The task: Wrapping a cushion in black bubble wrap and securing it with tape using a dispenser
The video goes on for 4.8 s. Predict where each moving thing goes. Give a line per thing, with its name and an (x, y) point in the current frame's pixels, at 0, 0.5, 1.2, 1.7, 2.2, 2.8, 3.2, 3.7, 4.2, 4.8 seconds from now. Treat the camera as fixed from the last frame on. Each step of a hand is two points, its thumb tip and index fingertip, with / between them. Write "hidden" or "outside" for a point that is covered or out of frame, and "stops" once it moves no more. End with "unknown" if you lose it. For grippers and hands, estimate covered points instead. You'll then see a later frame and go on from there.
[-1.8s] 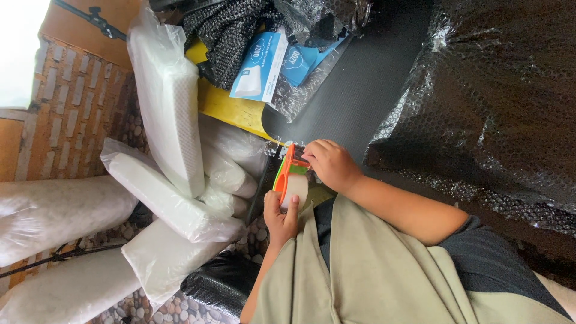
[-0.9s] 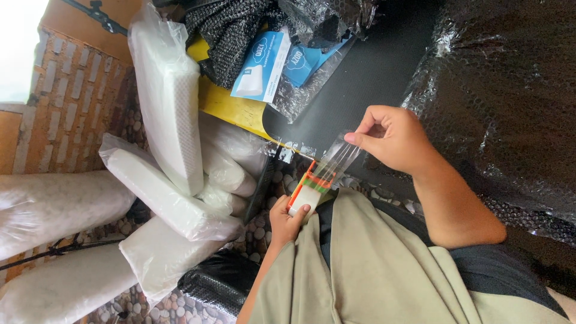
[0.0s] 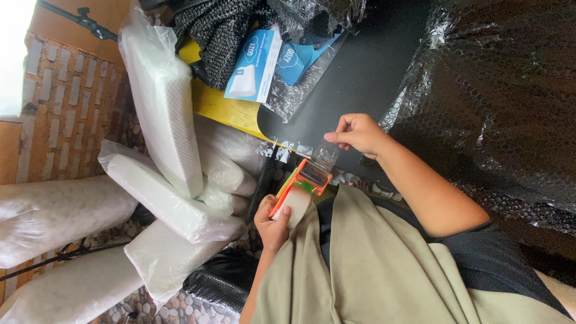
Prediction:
orange and green tape dispenser: (300, 191) (236, 185) (265, 156) (291, 167) (313, 182) (291, 175) (286, 189) (294, 195) (300, 202) (308, 208)
cushion in black bubble wrap: (504, 99) (504, 99) (504, 99) (524, 96) (535, 108) stops
strip of clear tape: (326, 153) (323, 160) (341, 169) (347, 174) (347, 174) hidden hidden hidden hidden hidden
strip of clear tape: hidden hidden hidden hidden hidden hidden hidden hidden (329, 186) (353, 162)
left hand: (288, 205)/(277, 219) (234, 219)/(230, 226) (250, 178)/(242, 193) (270, 183)/(270, 197) (292, 200)/(289, 212) (292, 195)/(277, 201) (291, 203)/(274, 208) (290, 210)/(276, 208) (298, 220)/(285, 213) (298, 230)/(285, 222)
right hand: (326, 138)/(337, 137) (324, 161)/(332, 162) (341, 170)/(359, 159) (414, 155)/(417, 155) (392, 142)/(392, 138) (318, 161)/(321, 160) (318, 175)/(323, 173) (313, 191)/(322, 189) (340, 189)/(350, 192) (367, 153)/(378, 157)

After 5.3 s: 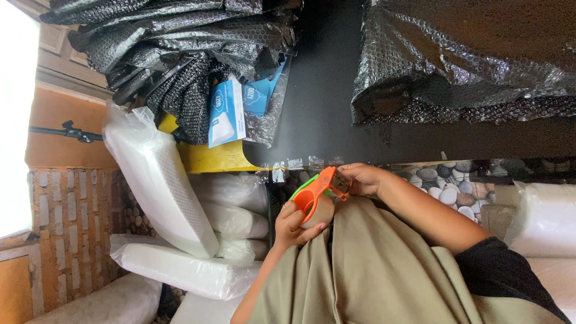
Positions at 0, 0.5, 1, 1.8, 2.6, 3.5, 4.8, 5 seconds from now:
orange and green tape dispenser: (320, 196) (292, 191) (262, 187) (301, 117) stops
cushion in black bubble wrap: (472, 47) (472, 47) (472, 47) (472, 47) outside (534, 4) (547, 2) outside
strip of clear tape: (347, 157) (353, 167) (358, 172) hidden hidden hidden hidden hidden
left hand: (324, 223)/(303, 223) (296, 217)/(279, 221) (263, 207)/(254, 215) (318, 136)/(311, 132) (448, 110)/(443, 87) (440, 114)/(436, 110) (474, 105)/(478, 103) (490, 94)/(492, 91)
right hand: (332, 175)/(339, 176) (356, 168)/(363, 164) (355, 165)/(362, 162) (446, 152)/(446, 145) (515, 88)/(507, 78) (536, 106)/(529, 100) (537, 90)/(536, 91) (533, 91)/(541, 85)

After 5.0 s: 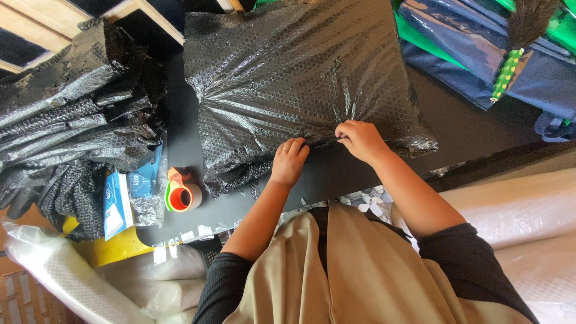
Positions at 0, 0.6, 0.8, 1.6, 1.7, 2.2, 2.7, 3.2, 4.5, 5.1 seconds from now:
cushion in black bubble wrap: (301, 83) (298, 84) (299, 84) (300, 83) (301, 80) (310, 84) (315, 88) (320, 92) (292, 83) (297, 83)
small piece of clear tape: (159, 255) (159, 255) (159, 255) (159, 255) (159, 255) (159, 255) (160, 257) (142, 263) hidden hidden
left hand: (305, 151)/(306, 149) (304, 145)/(301, 141) (304, 143)/(301, 139) (297, 149)/(296, 140) (276, 162)/(273, 147) (157, 271)/(154, 270) (157, 256)/(158, 259) (146, 266)/(147, 266) (303, 144)/(305, 129) (297, 145)/(284, 123)
right hand: (339, 140)/(340, 136) (335, 140)/(338, 131) (334, 141)/(339, 131) (306, 163)/(299, 139) (301, 159)/(298, 138) (301, 140)/(296, 130) (304, 140)/(299, 129) (307, 142)/(299, 132) (315, 146)/(312, 114) (315, 138)/(303, 131)

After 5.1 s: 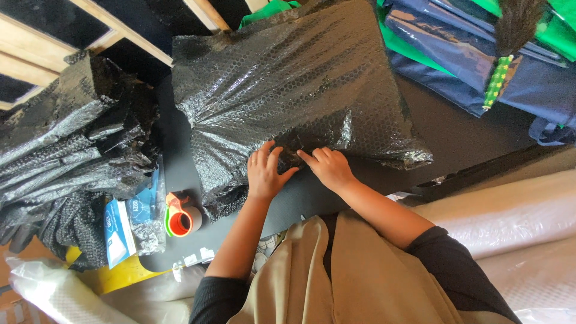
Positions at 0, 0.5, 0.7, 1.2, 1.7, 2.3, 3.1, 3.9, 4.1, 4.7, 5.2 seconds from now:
cushion in black bubble wrap: (290, 101) (292, 99) (290, 101) (288, 117) (294, 114) (291, 105) (298, 106) (294, 104) (293, 103) stops
left hand: (294, 168)/(280, 148) (207, 185)/(191, 179) (211, 189)/(201, 181) (224, 206)/(220, 199) (240, 220)/(231, 216) (249, 206)/(245, 206) (255, 204)/(249, 199) (241, 196)/(236, 194) (236, 192)/(233, 188) (237, 186)/(233, 184) (172, 264)/(165, 267)
right hand: (311, 159)/(299, 153) (302, 166)/(292, 162) (302, 167)/(294, 162) (320, 175)/(318, 163) (261, 215)/(247, 209) (268, 211)/(265, 209) (252, 191)/(253, 189) (249, 188)/(251, 184) (248, 190)/(247, 183) (263, 195)/(240, 190) (260, 200)/(241, 187)

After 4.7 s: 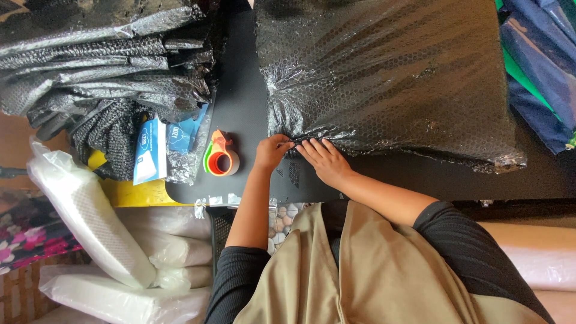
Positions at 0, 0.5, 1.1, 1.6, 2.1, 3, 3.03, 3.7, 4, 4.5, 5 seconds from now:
cushion in black bubble wrap: (385, 74) (387, 72) (380, 79) (385, 80) (382, 74) (384, 78) (385, 78) (385, 80) (383, 82) (377, 77) (368, 76)
small piece of clear tape: (200, 209) (200, 209) (203, 205) (187, 222) hidden hidden hidden hidden hidden hidden hidden
left hand: (292, 143)/(287, 139) (201, 198)/(194, 199) (201, 212)/(203, 212) (183, 223)/(183, 226) (291, 167)/(281, 158) (291, 148)/(282, 134) (291, 146)/(280, 131) (295, 154)/(295, 137) (294, 156)/(287, 142) (294, 141)/(285, 120) (424, 185)/(451, 164)
right hand: (317, 159)/(298, 147) (311, 164)/(297, 145) (313, 174)/(299, 145) (318, 166)/(299, 145) (318, 162)/(300, 128) (314, 161)/(300, 148) (314, 161)/(300, 148) (320, 169)/(302, 150) (402, 161)/(400, 147) (499, 185)/(519, 181) (475, 179)/(489, 178)

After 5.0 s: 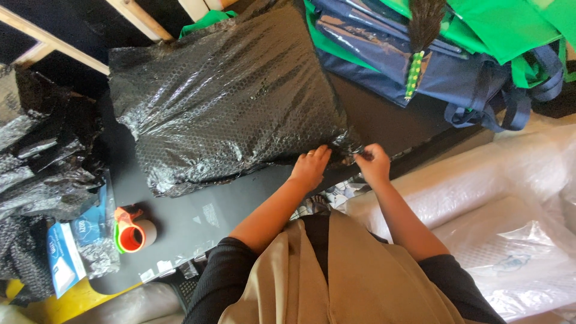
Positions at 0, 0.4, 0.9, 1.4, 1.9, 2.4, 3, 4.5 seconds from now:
cushion in black bubble wrap: (229, 106) (233, 105) (230, 102) (232, 100) (232, 96) (241, 102) (251, 109) (247, 110)
small piece of clear tape: (148, 275) (148, 275) (148, 275) (148, 275) (148, 275) (148, 275) (148, 275) (140, 289)
left hand: (319, 178)/(330, 152) (319, 162)/(326, 156) (325, 154)/(325, 154) (320, 145)/(321, 146) (281, 176)/(282, 167) (160, 301)/(158, 299) (151, 292)/(147, 290) (156, 291)/(161, 288)
right hand: (355, 155)/(364, 149) (336, 154)/(330, 150) (334, 174)/(324, 145) (337, 138)/(337, 134) (333, 126)/(342, 115) (337, 127)/(338, 108) (332, 153)/(333, 138) (331, 155)/(333, 138)

